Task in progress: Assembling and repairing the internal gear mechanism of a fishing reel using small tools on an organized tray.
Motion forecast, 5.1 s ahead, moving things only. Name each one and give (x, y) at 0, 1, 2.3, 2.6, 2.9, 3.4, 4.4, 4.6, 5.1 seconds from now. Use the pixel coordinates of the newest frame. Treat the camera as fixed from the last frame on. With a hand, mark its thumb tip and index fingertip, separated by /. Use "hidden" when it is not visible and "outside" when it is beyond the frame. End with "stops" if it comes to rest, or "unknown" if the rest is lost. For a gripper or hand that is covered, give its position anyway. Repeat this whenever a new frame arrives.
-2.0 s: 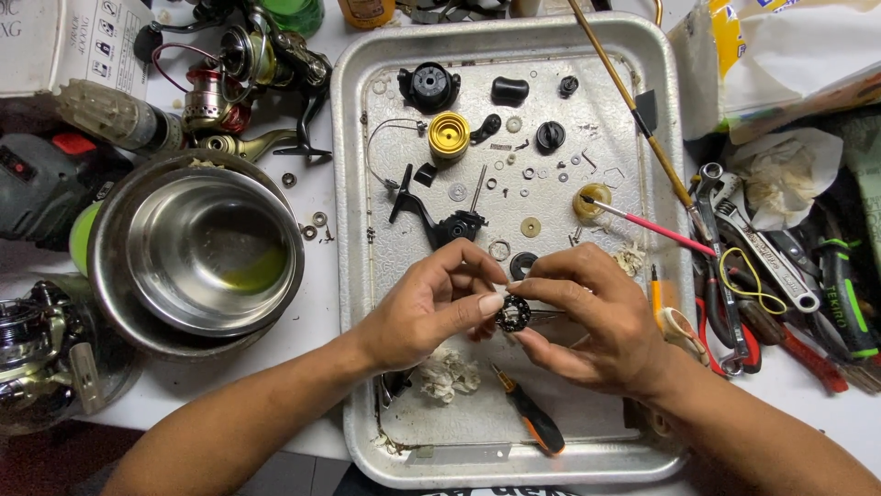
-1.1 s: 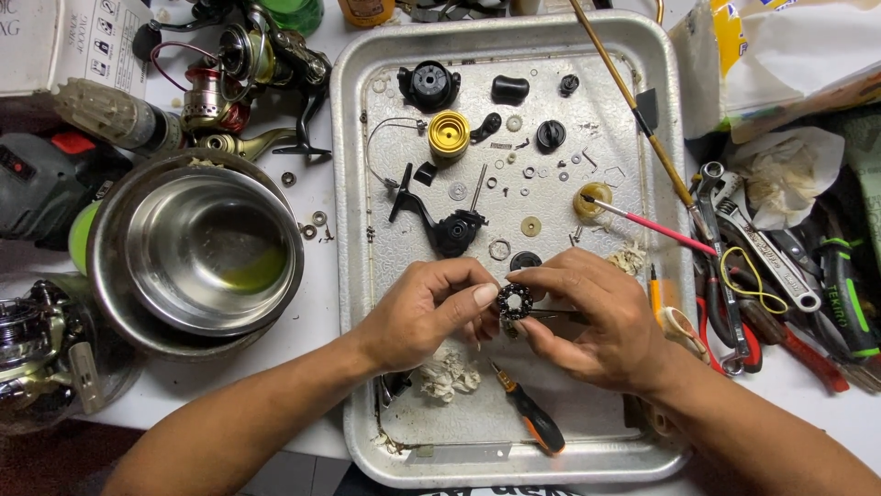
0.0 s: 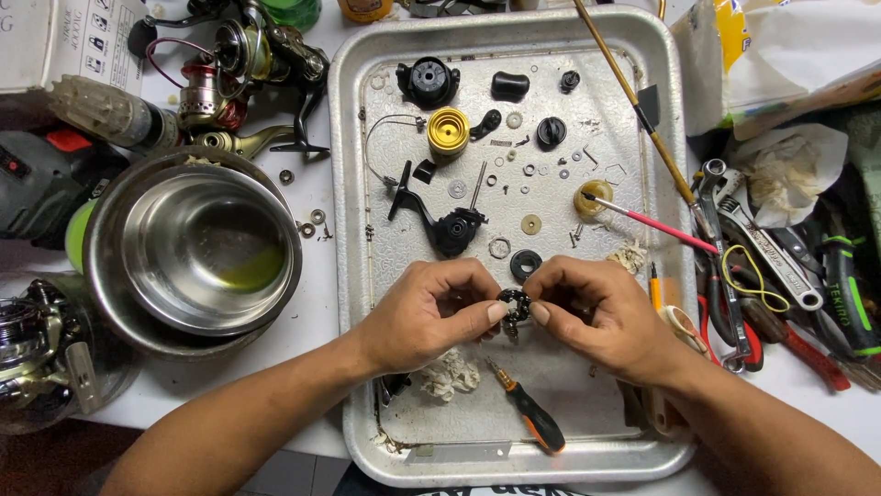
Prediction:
black ring-shaped roller clutch: (513, 306) (495, 275) (502, 286) stops
metal tweezers: (567, 311) (526, 315) (559, 302) stops
left hand: (502, 311)/(502, 312) (484, 280)/(486, 286) (493, 297)/(488, 303) stops
right hand: (533, 311)/(524, 310) (542, 318)/(547, 312) (551, 308)/(549, 284) (552, 308)/(548, 286) (552, 310)/(547, 289) (550, 312)/(550, 291) (549, 307)/(552, 290) stops

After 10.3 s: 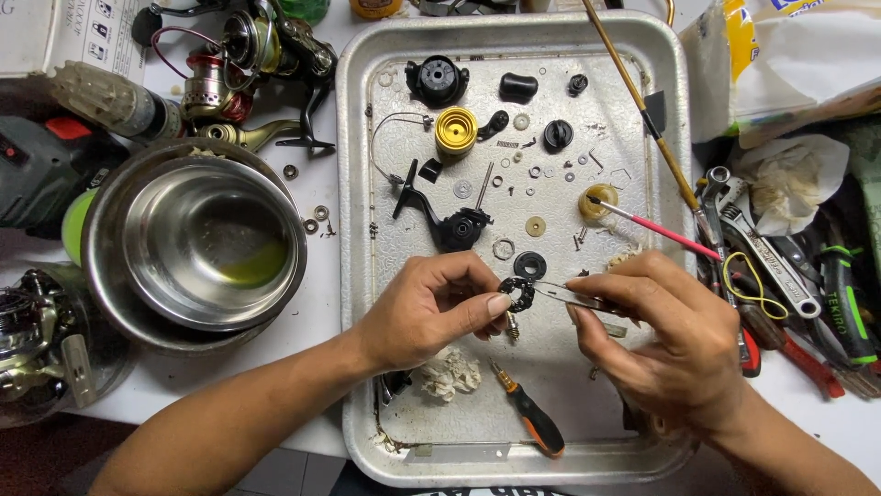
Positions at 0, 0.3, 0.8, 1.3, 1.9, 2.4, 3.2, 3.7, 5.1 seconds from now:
metal tweezers: (581, 298) (575, 307) (575, 311) (574, 310) (574, 310) (574, 310) (575, 312) (574, 312) (599, 280)
right hand: (570, 305)/(575, 283) (561, 308)/(564, 289) (558, 309)/(560, 293) (560, 311)/(562, 295) (557, 310)/(561, 291) (558, 310)/(562, 292) (557, 311)/(563, 296) (559, 312)/(563, 297) (584, 288)/(594, 269)

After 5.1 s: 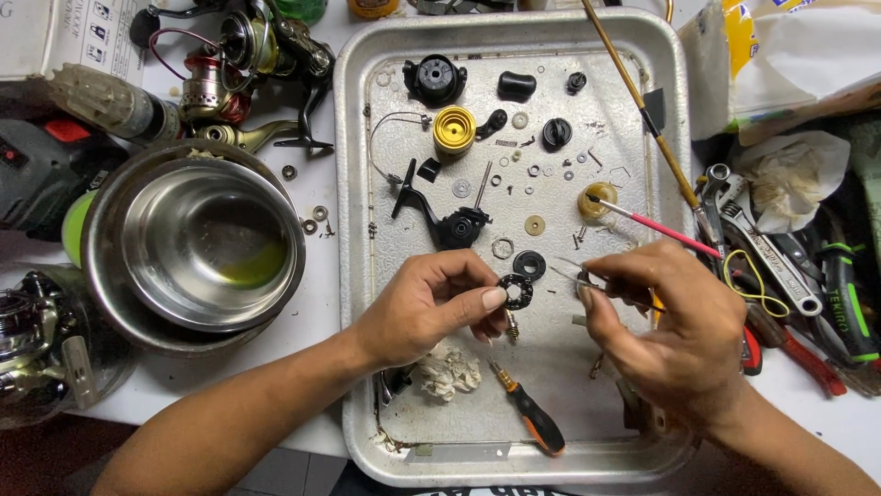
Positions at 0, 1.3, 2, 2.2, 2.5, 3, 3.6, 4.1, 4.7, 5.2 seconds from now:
black ring-shaped roller clutch: (515, 291) (509, 322) (512, 331) (512, 330) (513, 331) (513, 332) (514, 333) (515, 338) (518, 356) (518, 355)
metal tweezers: (597, 280) (568, 322) (565, 332) (564, 333) (564, 333) (565, 335) (565, 335) (583, 291) (577, 326) (576, 329)
left hand: (500, 301)/(501, 307) (498, 324)/(495, 329) (504, 333)/(498, 338) (506, 334)/(497, 337) (503, 332)/(495, 336) (505, 333)/(496, 336) (504, 333)/(498, 338) (507, 338)/(503, 343) (503, 352)/(505, 356) (506, 353)/(507, 357)
right hand: (582, 288)/(592, 268) (554, 332)/(558, 307) (545, 339)/(554, 316) (546, 339)/(553, 319) (542, 339)/(553, 321) (542, 341)/(550, 325) (543, 341)/(550, 321) (586, 313)/(565, 261) (542, 339)/(535, 350) (536, 345)/(536, 357)

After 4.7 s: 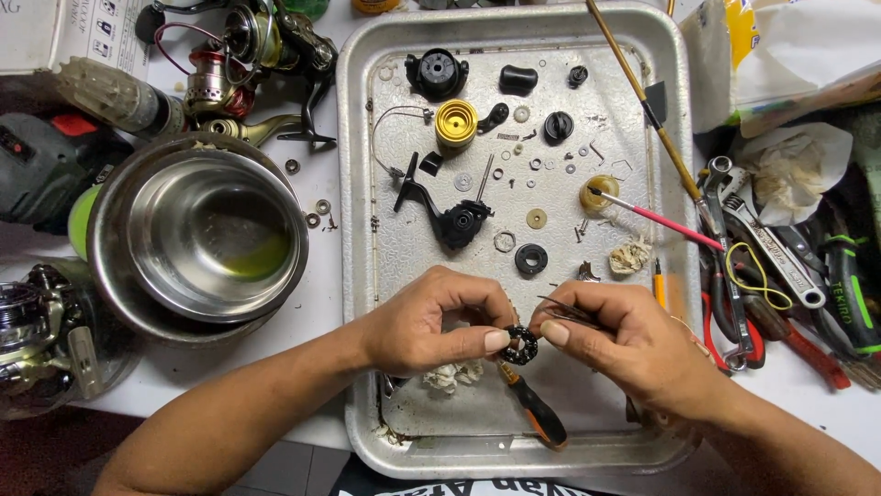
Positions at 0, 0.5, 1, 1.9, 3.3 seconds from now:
black ring-shaped roller clutch: (519, 344) (520, 344) (526, 312) stops
metal tweezers: (578, 316) (578, 319) (591, 301) (566, 303) (570, 315)
left hand: (505, 339)/(506, 344) (508, 340)/(509, 345) (508, 327)/(516, 327) (505, 314)/(508, 319) (508, 313)/(507, 320)
right hand: (543, 328)/(537, 340) (537, 334)/(538, 346) (548, 310)/(545, 319) (581, 312)/(563, 298) (555, 329)/(559, 308)

